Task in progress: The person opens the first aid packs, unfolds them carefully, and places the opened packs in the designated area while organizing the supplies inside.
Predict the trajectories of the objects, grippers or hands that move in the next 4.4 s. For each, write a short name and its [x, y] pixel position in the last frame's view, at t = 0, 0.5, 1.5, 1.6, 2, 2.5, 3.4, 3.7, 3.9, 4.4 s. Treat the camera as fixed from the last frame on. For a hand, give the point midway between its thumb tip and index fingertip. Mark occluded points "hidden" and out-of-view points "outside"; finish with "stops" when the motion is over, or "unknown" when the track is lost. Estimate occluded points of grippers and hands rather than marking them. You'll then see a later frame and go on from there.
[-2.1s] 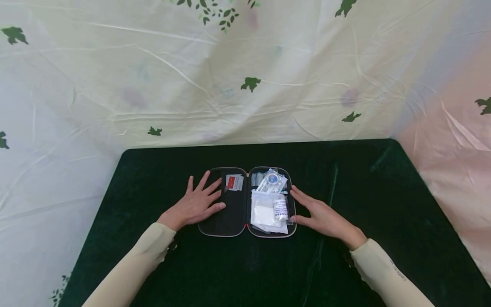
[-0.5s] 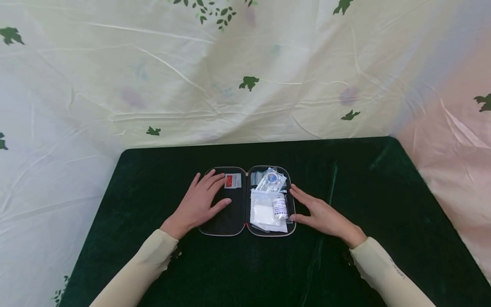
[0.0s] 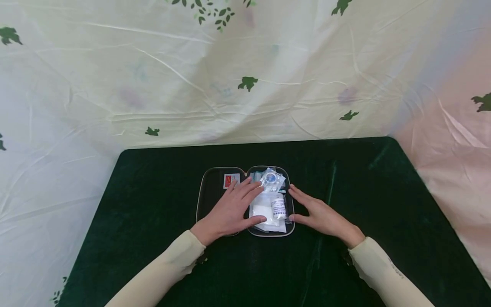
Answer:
wrapped white bandage roll: [279, 209] [279, 209] [279, 208] [278, 206] [261, 199] [230, 195] [207, 201] stops
left hand: [265, 203] [280, 206] [280, 208] [280, 207] [263, 201] [231, 196] [207, 202] [206, 203] unknown

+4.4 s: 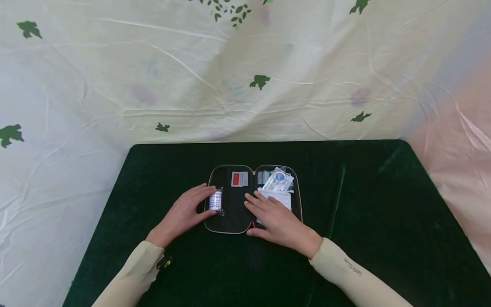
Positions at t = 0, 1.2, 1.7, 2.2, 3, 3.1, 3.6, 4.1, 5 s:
wrapped white bandage roll: [216, 200] [222, 199] [217, 198] [218, 198] [219, 198] [219, 198] [223, 199] [227, 199] [228, 201]
right hand: [247, 218] [247, 217] [234, 209] [230, 206] [234, 213] stops

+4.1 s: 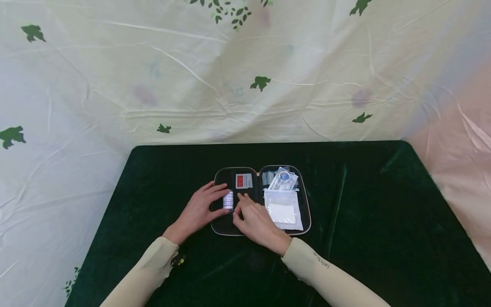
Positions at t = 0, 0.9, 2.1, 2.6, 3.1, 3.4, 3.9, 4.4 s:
wrapped white bandage roll: [228, 200] [229, 202] [229, 205] [236, 201] [239, 201] [245, 201] stops
left hand: [230, 201] [228, 202] [229, 203] [233, 201] [231, 203] [235, 204] [232, 202] [243, 203]

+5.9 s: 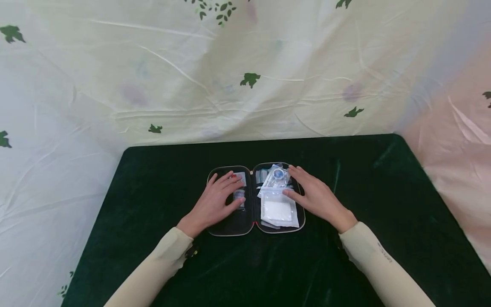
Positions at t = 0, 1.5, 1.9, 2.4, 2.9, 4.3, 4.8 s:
tape roll in clear wrapper: [278, 173] [280, 171] [265, 176] [249, 184] [242, 186] [215, 211] [219, 215]
left hand: [244, 192] [230, 188] [236, 184] [241, 182] [237, 185] [210, 208] [214, 212]
right hand: [286, 182] [276, 172] [263, 175] [246, 183] [239, 185] [246, 213] [245, 213]

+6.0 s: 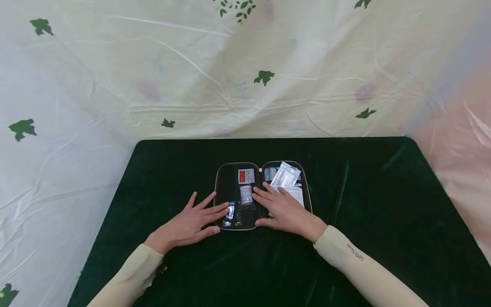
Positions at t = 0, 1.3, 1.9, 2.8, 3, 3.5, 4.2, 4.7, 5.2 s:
tape roll in clear wrapper: [231, 211] [237, 213] [238, 212] [239, 212] [239, 212] [240, 211] [243, 213] [243, 211] [244, 209]
left hand: [227, 218] [236, 201] [236, 203] [234, 205] [230, 210] [231, 217] stops

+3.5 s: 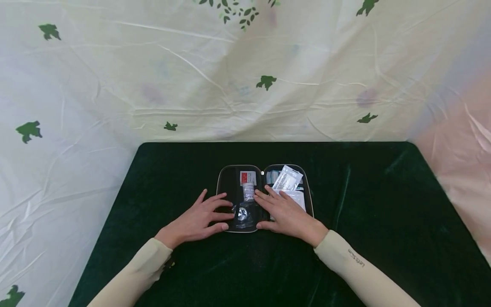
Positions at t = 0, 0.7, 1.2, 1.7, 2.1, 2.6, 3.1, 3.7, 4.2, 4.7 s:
left hand: [232, 220] [234, 223] [232, 221] [233, 221] [242, 206] [254, 207] [252, 208] [246, 206] unknown

